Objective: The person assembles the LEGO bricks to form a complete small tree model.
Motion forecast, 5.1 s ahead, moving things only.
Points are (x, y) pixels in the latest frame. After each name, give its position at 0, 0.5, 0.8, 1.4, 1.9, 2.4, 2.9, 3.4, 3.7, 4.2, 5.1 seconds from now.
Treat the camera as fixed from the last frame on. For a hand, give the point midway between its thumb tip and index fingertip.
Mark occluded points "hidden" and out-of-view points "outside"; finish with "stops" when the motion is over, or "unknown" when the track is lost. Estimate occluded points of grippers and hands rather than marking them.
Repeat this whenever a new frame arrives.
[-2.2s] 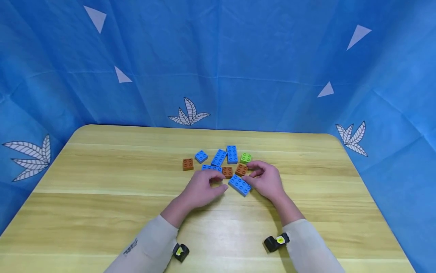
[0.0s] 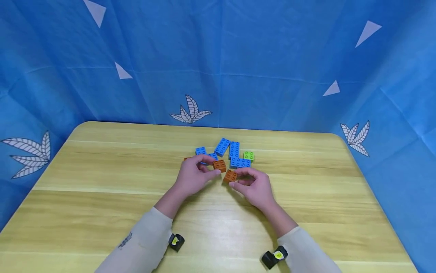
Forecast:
orange square brick: (230, 177) (225, 182) (223, 184) (223, 185) hidden hidden hidden (222, 185) stops
orange square brick: (219, 166) (221, 170) (221, 173) (223, 177) stops
left hand: (219, 166) (221, 170) (222, 173) (223, 177) (226, 177) (226, 177) (226, 177) (206, 162) (191, 155) stops

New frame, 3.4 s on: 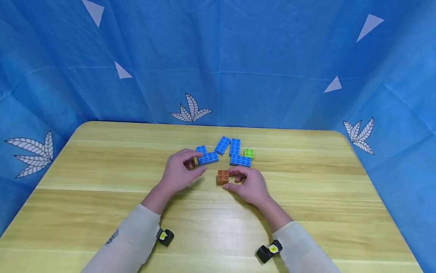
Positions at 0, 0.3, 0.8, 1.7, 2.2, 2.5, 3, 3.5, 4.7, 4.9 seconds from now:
orange square brick: (191, 162) (191, 162) (189, 161) (189, 156) (207, 160) (215, 165) (221, 172) stops
left hand: (206, 161) (191, 154) (189, 155) (191, 156) (208, 160) (216, 165) (223, 171) (226, 172) (221, 166) (209, 158)

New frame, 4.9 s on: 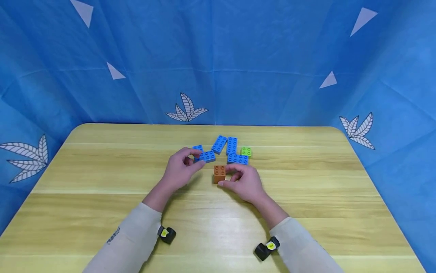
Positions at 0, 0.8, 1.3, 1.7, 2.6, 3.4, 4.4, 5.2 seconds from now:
long blue brick: (205, 157) (199, 158) (195, 160) (201, 161) (204, 167) (205, 168) stops
left hand: (205, 157) (198, 158) (196, 161) (202, 160) (207, 168) stops
right hand: (223, 176) (223, 176) (223, 176) (223, 176) (223, 176) (218, 168) (218, 168) (242, 162)

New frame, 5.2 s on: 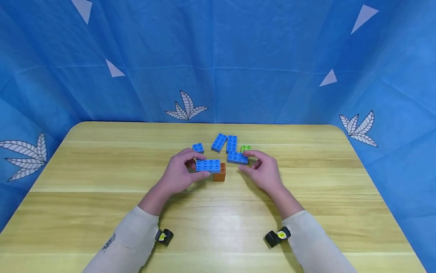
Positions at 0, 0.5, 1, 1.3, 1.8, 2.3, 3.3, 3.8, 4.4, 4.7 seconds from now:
left hand: (209, 166) (209, 165) (209, 164) (210, 164) (212, 164) (225, 162) (225, 165) (226, 164) (217, 144) (214, 144)

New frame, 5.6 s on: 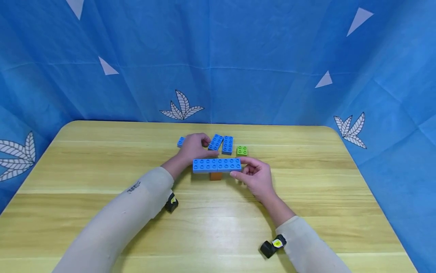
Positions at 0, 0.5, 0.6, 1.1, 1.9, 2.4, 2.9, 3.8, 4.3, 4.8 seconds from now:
long blue brick: (215, 143) (215, 141) (215, 140) (214, 144) (212, 138) (213, 152) (212, 157) stops
left hand: (216, 148) (215, 147) (214, 146) (211, 145) (208, 140) (208, 152) (207, 157) stops
right hand: (236, 165) (235, 165) (235, 165) (235, 165) (236, 162) (236, 162) (236, 162) (224, 157) stops

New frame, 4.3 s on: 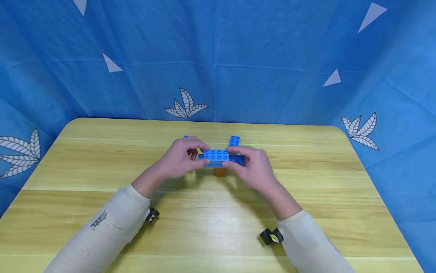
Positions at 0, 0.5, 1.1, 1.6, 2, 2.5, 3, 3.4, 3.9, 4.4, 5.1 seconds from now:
small blue square brick: (187, 137) (187, 137) (187, 137) (187, 137) (187, 137) (187, 137) (188, 141) (189, 142) (195, 141) (213, 135) (234, 149)
left hand: (211, 157) (211, 157) (212, 157) (212, 159) (212, 159) (190, 138) (190, 140) (190, 141) (195, 141) (213, 136) (234, 150)
right hand: (226, 157) (226, 158) (226, 158) (226, 158) (233, 159) (242, 162) stops

